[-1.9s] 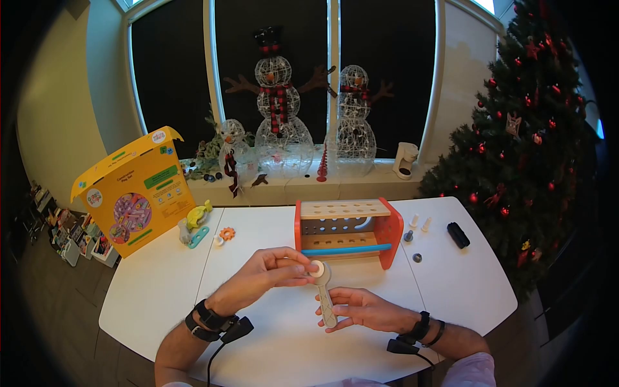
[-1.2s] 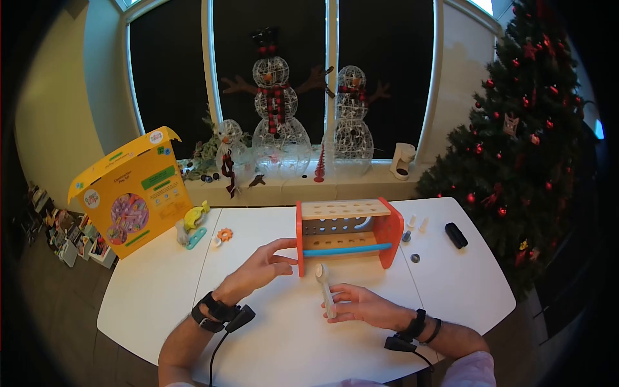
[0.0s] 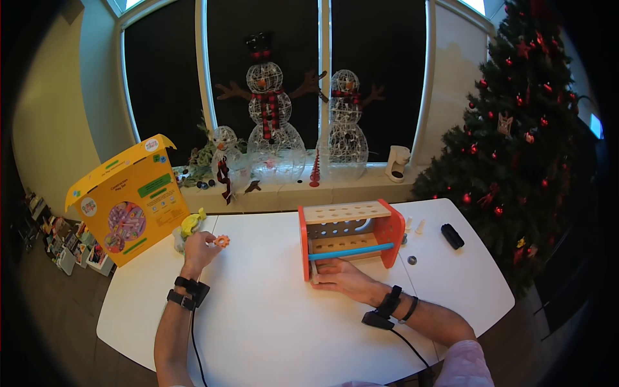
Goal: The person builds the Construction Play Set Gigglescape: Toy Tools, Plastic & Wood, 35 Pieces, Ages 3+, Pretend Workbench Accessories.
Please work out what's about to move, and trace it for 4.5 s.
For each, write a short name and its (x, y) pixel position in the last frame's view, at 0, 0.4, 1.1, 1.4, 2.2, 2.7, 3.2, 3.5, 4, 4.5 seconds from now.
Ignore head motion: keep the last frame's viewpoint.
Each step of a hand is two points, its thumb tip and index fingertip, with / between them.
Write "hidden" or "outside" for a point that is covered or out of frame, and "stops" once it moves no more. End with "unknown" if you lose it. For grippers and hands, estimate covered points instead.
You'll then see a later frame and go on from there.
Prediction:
white toy bolt: (213, 245) (212, 244) (251, 241) (286, 244) (296, 243) stops
left hand: (219, 247)/(211, 236) (218, 249)/(210, 242) (255, 244)/(253, 236) (289, 249)/(285, 239) (292, 249)/(294, 238) (295, 245)/(298, 232) (293, 242)/(296, 230) (294, 242)/(295, 229) (293, 244)/(292, 234) (292, 237)/(291, 238)

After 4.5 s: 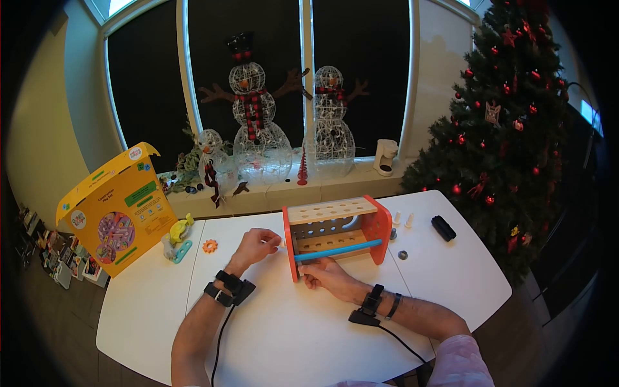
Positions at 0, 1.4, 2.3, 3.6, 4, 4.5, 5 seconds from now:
left hand: (279, 237)/(278, 239) (280, 246)/(280, 241) (282, 244)/(281, 238) (282, 248)/(279, 241) stops

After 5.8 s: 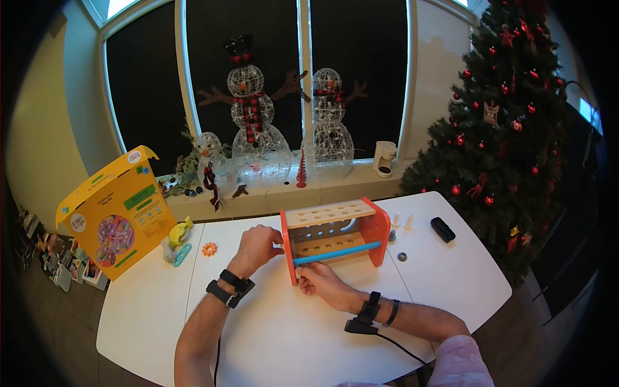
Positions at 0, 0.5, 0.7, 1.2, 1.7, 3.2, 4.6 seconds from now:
gray toy wrench: (297, 269) (298, 269) (297, 269) (297, 269) (297, 268) (311, 295) (288, 287)
left hand: (281, 248)/(279, 242) (281, 249)/(278, 243) (279, 252)/(277, 245) (280, 250)/(279, 243) (279, 250)/(274, 247) (246, 244)/(241, 245) (284, 297)/(285, 283)
right hand: (298, 268)/(296, 272) (299, 267)/(297, 271) (298, 267)/(295, 271) (298, 266)/(294, 271) (298, 265)/(295, 269) (328, 305)/(312, 292) (403, 260)/(403, 254)

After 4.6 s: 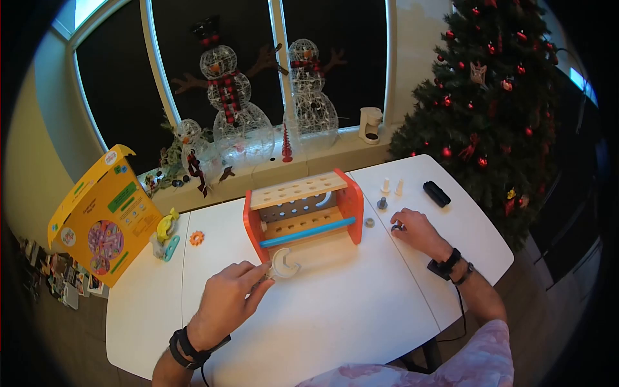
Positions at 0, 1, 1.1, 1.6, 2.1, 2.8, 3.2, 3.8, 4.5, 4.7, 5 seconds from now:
gray toy wrench: (272, 271) (296, 276) (296, 275) (295, 271) (296, 272) (301, 273) (316, 280) (323, 297) (302, 258) (306, 245) (314, 230)
dark gray toy nut: (399, 225) (318, 265) (315, 267) (322, 257) (322, 262) (320, 265) (327, 268) (331, 270) (301, 230) (303, 221) (309, 209)
left hand: (269, 282)/(268, 267) (289, 292)/(290, 268) (290, 290)/(291, 268) (289, 289)/(288, 267) (285, 288)/(288, 266) (294, 289)/(292, 269) (308, 299)/(311, 285) (318, 299)/(340, 296) (300, 258)/(317, 254) (301, 243)/(318, 241) (311, 226)/(325, 224)
right hand: (396, 229)/(396, 223) (326, 269)/(322, 258) (325, 270)/(320, 259) (327, 263)/(325, 248) (328, 266)/(327, 254) (332, 257)/(322, 251) (333, 259)/(326, 256) (336, 244)/(332, 247) (379, 204)/(384, 196) (379, 203)/(383, 199) (377, 195)/(378, 189)

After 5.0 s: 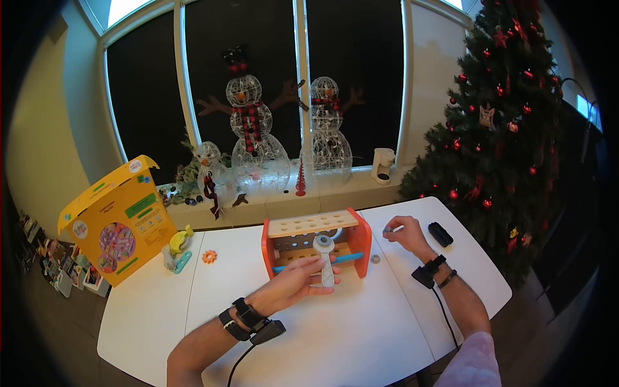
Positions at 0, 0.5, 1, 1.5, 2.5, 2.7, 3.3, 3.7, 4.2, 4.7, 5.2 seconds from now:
gray toy wrench: (326, 260) (331, 252) (329, 241) (328, 239) (327, 240) (327, 240) (328, 240) (328, 240) (328, 240) (329, 244) (334, 285)
dark gray toy bolt: (388, 230) (352, 190) (322, 202) (322, 212) hidden hidden hidden (322, 217) stops
left hand: (323, 257)/(336, 256) (327, 240)/(339, 243) (324, 231)/(335, 231) (321, 228)/(333, 229) (321, 229)/(332, 229) (322, 229)/(332, 229) (322, 229)/(331, 229) (322, 230)/(331, 230) (322, 229)/(331, 229) (323, 231)/(334, 231) (338, 278)/(349, 278)
right hand: (384, 233)/(386, 228) (354, 192)/(352, 182) (327, 208)/(325, 197) (326, 209)/(317, 207) (315, 210)/(326, 207) (314, 212)/(325, 207) (315, 210)/(325, 207) (319, 212)/(327, 210) (315, 211)/(324, 211) (313, 214)/(329, 212) (341, 268)/(354, 256)

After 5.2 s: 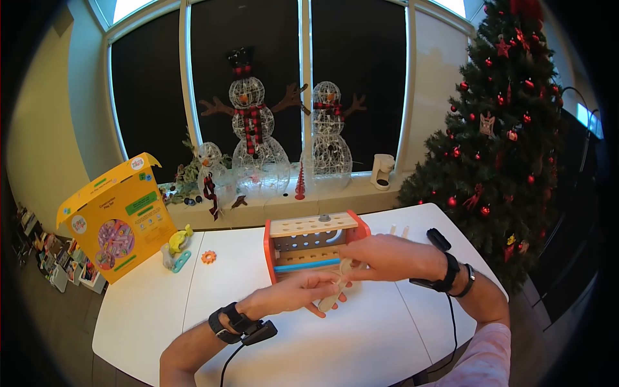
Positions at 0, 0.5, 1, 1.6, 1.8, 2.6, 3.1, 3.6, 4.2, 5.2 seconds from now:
gray toy wrench: (337, 286) (349, 318) (398, 281) (414, 276) stops
dark gray toy bolt: (324, 218) (324, 218) (324, 218) (324, 218) (324, 218) (330, 231) (326, 269) stops
cream toy bolt: (405, 232) (405, 232) (405, 232) (405, 232) (405, 232) (405, 232) (405, 232) (404, 234) (403, 236) (384, 257)
left hand: (340, 279)/(350, 280) (346, 324)/(351, 310) (307, 295)/(309, 272) (260, 243)/(254, 232) (262, 231)/(261, 232) (265, 264)/(270, 254) (265, 286)/(259, 265) (251, 280)/(247, 259) (218, 261)/(215, 249) (205, 256)/(201, 248)
right hand: (343, 270)/(355, 258) (364, 331)/(368, 322) (403, 292)/(405, 280) (392, 261)/(399, 257) (376, 227)/(370, 237) (370, 253)/(363, 234) (357, 272)/(354, 236) (391, 240)/(387, 225) (404, 234)/(406, 231) (388, 257)/(379, 255)

